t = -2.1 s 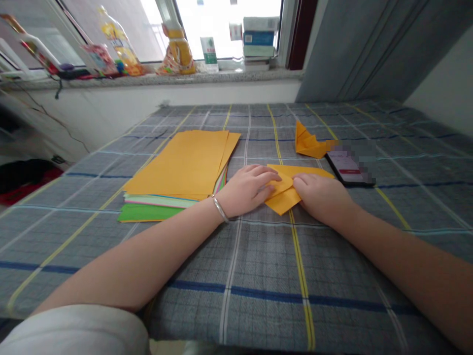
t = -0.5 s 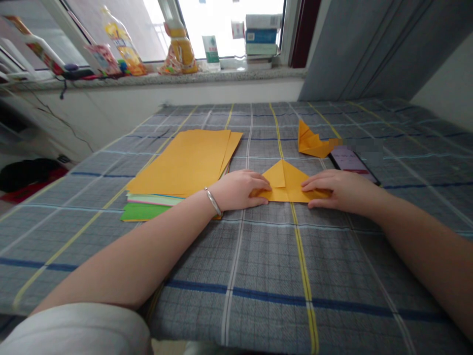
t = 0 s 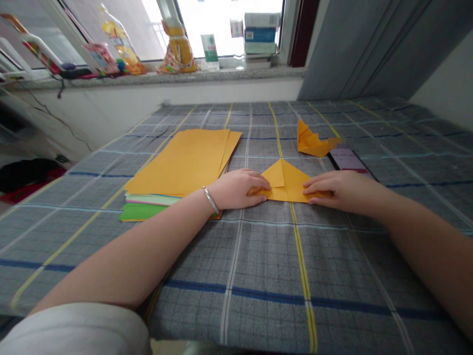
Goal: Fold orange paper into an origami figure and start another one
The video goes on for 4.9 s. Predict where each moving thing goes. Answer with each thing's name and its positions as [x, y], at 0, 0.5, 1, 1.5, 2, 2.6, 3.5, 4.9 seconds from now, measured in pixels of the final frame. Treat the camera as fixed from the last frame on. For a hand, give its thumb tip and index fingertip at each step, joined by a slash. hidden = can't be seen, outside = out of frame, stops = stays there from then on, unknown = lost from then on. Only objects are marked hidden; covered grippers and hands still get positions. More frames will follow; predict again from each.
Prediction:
left hand: [265, 198]/[271, 193] [269, 194]/[271, 189] [271, 190]/[268, 189] [265, 183]/[254, 189] [263, 183]/[256, 186] [262, 182]/[270, 171] [281, 193]/[292, 175] [284, 210]/[296, 186]
right hand: [310, 199]/[303, 197] [314, 192]/[308, 195] [316, 187]/[319, 191] [311, 178]/[308, 181] [304, 176]/[303, 179] [299, 179]/[303, 181] [301, 177]/[304, 179] [304, 196]/[293, 196]

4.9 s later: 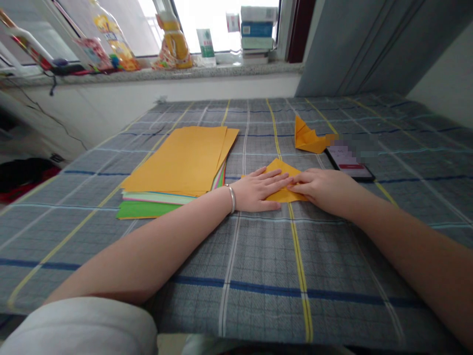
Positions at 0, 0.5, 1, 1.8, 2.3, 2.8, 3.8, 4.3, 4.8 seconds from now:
right hand: [301, 192]/[290, 192] [319, 192]/[317, 198] [335, 184]/[339, 193] [306, 190]/[296, 192] [306, 190]/[296, 193] [304, 189]/[298, 194] [303, 188]/[291, 191] [313, 186]/[300, 192] [320, 185]/[314, 195]

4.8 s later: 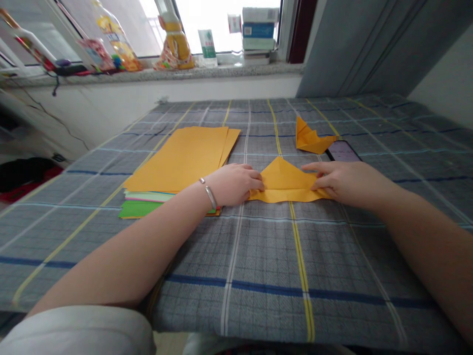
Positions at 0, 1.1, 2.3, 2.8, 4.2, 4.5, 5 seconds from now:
partly folded orange paper: [285, 181] [284, 184] [291, 171] [277, 173] [283, 165] [290, 174] [289, 155]
left hand: [252, 192]/[263, 192] [233, 184]/[236, 194] [277, 196]/[284, 172] [282, 194]/[290, 186] [264, 172]/[271, 171] [267, 181]/[272, 182] [254, 158]/[256, 156]
right hand: [322, 186]/[316, 195] [335, 185]/[331, 195] [305, 170]/[307, 171] [289, 182]/[289, 184] [302, 172]/[307, 152] [309, 173]/[300, 161] [315, 158]/[316, 155]

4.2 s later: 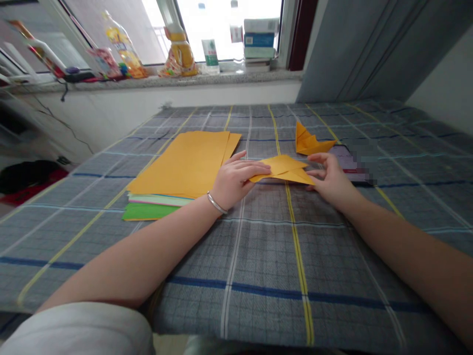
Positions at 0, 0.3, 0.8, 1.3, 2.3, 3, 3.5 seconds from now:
partly folded orange paper: [283, 169] [290, 178] [289, 160] [282, 188] [281, 183] stops
left hand: [264, 176]/[271, 175] [267, 184]/[272, 185] [255, 162]/[257, 160] [255, 180]/[262, 170] [268, 200]/[274, 195] [264, 183]/[252, 186] [263, 184]/[254, 187]
right hand: [302, 176]/[307, 156] [308, 176]/[300, 165] [314, 162]/[315, 159] [308, 180]/[304, 177] [303, 199]/[293, 200] [299, 182]/[300, 184] [302, 182]/[305, 183]

